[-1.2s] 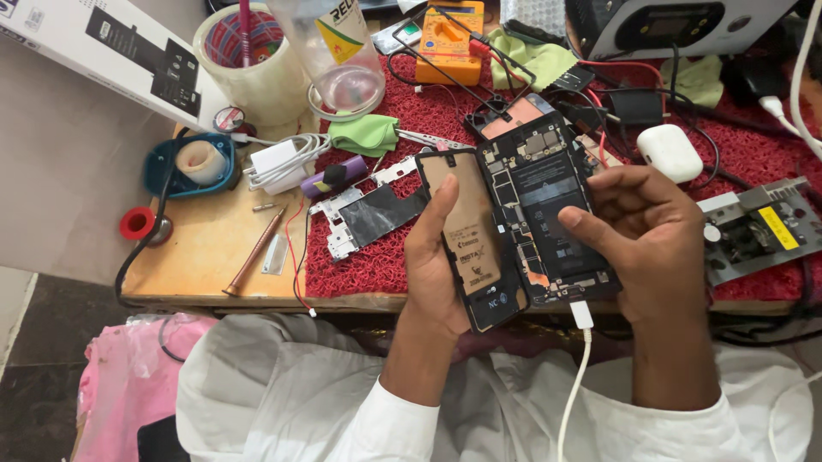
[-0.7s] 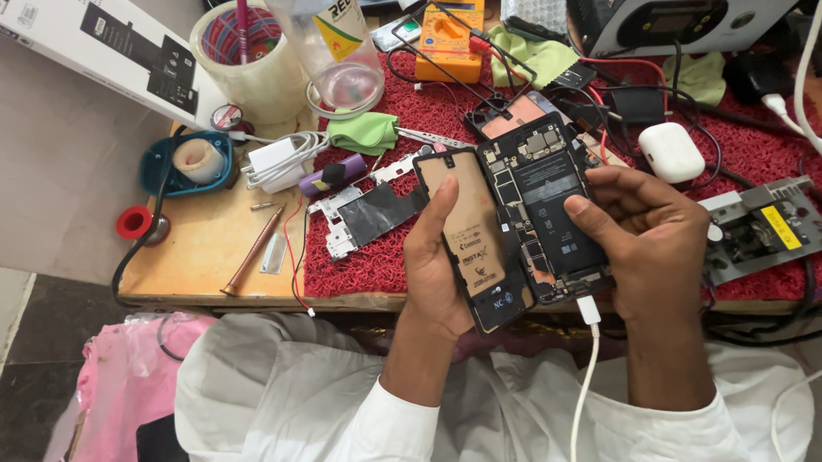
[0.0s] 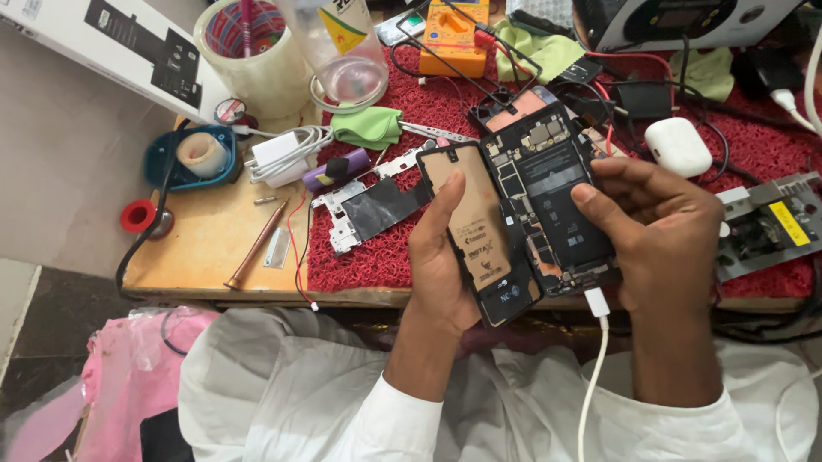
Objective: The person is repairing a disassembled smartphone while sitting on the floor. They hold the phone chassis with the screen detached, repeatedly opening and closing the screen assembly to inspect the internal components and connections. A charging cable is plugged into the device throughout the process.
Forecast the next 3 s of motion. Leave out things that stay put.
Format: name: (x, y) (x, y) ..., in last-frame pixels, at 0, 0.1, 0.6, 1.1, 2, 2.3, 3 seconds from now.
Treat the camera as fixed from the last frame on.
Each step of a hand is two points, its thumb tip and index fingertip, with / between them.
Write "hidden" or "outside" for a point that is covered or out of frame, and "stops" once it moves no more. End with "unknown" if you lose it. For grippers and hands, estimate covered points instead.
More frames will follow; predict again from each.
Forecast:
opened black smartphone with detached screen: (521, 216) (524, 212) (528, 203) (526, 202) (523, 206) (522, 206) (527, 199)
left hand: (452, 176)/(513, 161) (453, 176)/(510, 159) (461, 167)/(515, 148) (460, 165)/(522, 149) (460, 171)/(519, 166) (466, 174)/(525, 168) (471, 174)/(518, 161)
right hand: (579, 191)/(594, 166) (579, 189)/(594, 162) (576, 181)/(593, 152) (577, 178)/(595, 150) (548, 227)/(585, 147) (558, 229)/(583, 152) (560, 225)/(593, 145)

